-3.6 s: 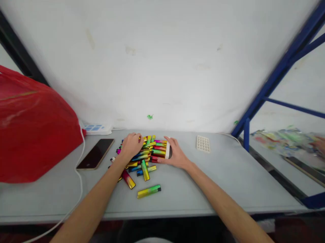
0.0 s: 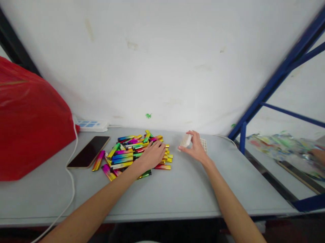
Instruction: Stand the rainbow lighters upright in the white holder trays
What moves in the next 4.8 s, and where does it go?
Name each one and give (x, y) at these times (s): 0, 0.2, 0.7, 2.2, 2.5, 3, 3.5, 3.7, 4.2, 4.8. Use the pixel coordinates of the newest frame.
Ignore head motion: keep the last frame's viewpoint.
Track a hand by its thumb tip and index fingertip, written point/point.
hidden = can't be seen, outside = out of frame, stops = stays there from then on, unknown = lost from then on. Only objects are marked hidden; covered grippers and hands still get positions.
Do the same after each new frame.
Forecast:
white holder tray: (203, 145) (203, 145) (199, 146) (180, 153) (180, 153) (181, 151) (183, 151) (184, 151) (179, 153) (179, 153)
magenta-gold lighter: hidden hidden hidden (137, 137) (139, 132) (158, 142) (160, 144) (160, 146) stops
left hand: (165, 150)/(165, 150) (165, 150)/(165, 151) (165, 147)/(165, 148) (141, 143)/(144, 139) (145, 133)/(142, 126) (164, 135)/(163, 136) (163, 138)/(160, 150) (163, 141)/(161, 151) (163, 140)/(162, 150) (164, 141)/(164, 150)
right hand: (178, 148)/(186, 132) (178, 143)/(187, 132) (195, 142)/(194, 139) (183, 162)/(180, 146) (185, 164)/(182, 144) (187, 159)/(185, 142) (188, 157)/(188, 140) (189, 158)/(189, 140) (184, 163)/(183, 145) (187, 163)/(187, 143)

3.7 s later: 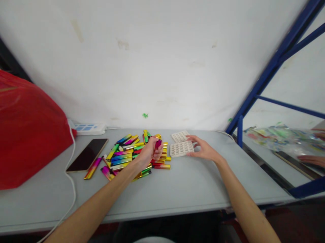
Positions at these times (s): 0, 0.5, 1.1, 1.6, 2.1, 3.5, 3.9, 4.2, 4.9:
magenta-gold lighter: (157, 145) (158, 145) (159, 146) (178, 139) (185, 140) stops
magenta-gold lighter: hidden hidden hidden hidden hidden (147, 130) (157, 144) (164, 142) (161, 144)
left hand: (161, 140)/(159, 149) (160, 139)/(160, 148) (162, 140)/(162, 149) (182, 139)/(181, 139) (187, 141)/(187, 138) (156, 131)/(155, 126) (164, 135)/(163, 135) (168, 135)/(168, 140) (164, 141)/(162, 148)
right hand: (188, 155)/(186, 137) (183, 160)/(181, 143) (186, 160)/(186, 140) (185, 159)/(190, 147) stops

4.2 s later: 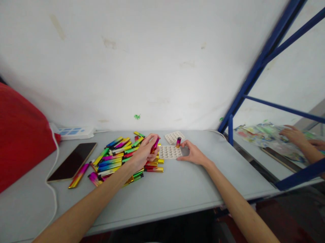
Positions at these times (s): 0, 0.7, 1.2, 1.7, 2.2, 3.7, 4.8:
magenta-gold lighter: (155, 144) (153, 147) (161, 143) (179, 143) stops
blue-gold lighter: hidden hidden hidden hidden hidden (152, 145) (162, 143)
left hand: (160, 137)/(160, 142) (156, 143)/(154, 151) (165, 142)/(163, 144) (180, 143)/(181, 142) (175, 145)/(176, 138) (156, 136)/(156, 143) (169, 142)/(164, 146)

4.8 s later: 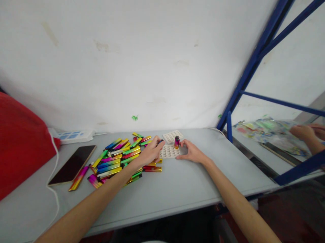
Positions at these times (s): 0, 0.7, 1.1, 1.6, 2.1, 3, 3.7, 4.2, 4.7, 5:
blue-gold lighter: (160, 142) (179, 143) stops
magenta-gold lighter: hidden hidden hidden (150, 143) (145, 139) (149, 145) (179, 145) stops
green-gold lighter: hidden hidden hidden hidden hidden hidden hidden hidden (137, 139) (142, 131)
left hand: (166, 142)/(162, 145) (180, 146)/(181, 145) (169, 142)/(169, 139) (150, 145)/(150, 144) (147, 133)/(150, 135) (152, 139)/(153, 147) (179, 147)/(179, 145) (165, 143)/(164, 140) (140, 141)/(135, 143) (147, 132)/(145, 132)

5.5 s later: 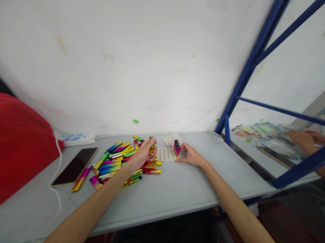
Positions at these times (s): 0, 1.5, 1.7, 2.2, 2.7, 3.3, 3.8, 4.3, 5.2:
green-gold lighter: (152, 146) (178, 152) stops
green-gold lighter: (146, 142) (146, 142) (146, 142) (146, 142) (146, 144) (149, 139) (156, 144) (160, 146) (162, 141)
left hand: (155, 138)/(156, 145) (179, 152)/(181, 148) (180, 154)/(184, 152) (168, 148)/(169, 143) (145, 147)/(144, 146) (149, 138)/(147, 140) (159, 136)/(161, 140) (164, 139)/(159, 151) (168, 140)/(165, 143)

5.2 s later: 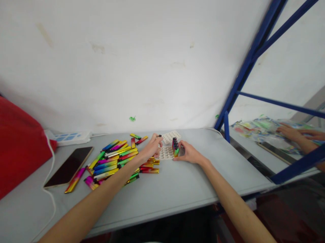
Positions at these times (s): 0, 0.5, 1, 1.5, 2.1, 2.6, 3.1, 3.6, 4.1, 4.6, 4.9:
green-gold lighter: (159, 139) (170, 141) stops
red-gold lighter: (142, 140) (142, 140) (143, 139) (144, 138) (146, 140) (146, 142) (151, 141) (169, 141) (169, 144) stops
left hand: (166, 137)/(162, 141) (173, 141)/(172, 141) (160, 139)/(161, 135) (144, 139)/(145, 140) (152, 135)/(152, 137) (153, 141)/(149, 148) (157, 140)/(153, 145) (173, 141)/(173, 140) (174, 146)/(175, 141) (140, 136)/(141, 134) (145, 136)/(141, 135)

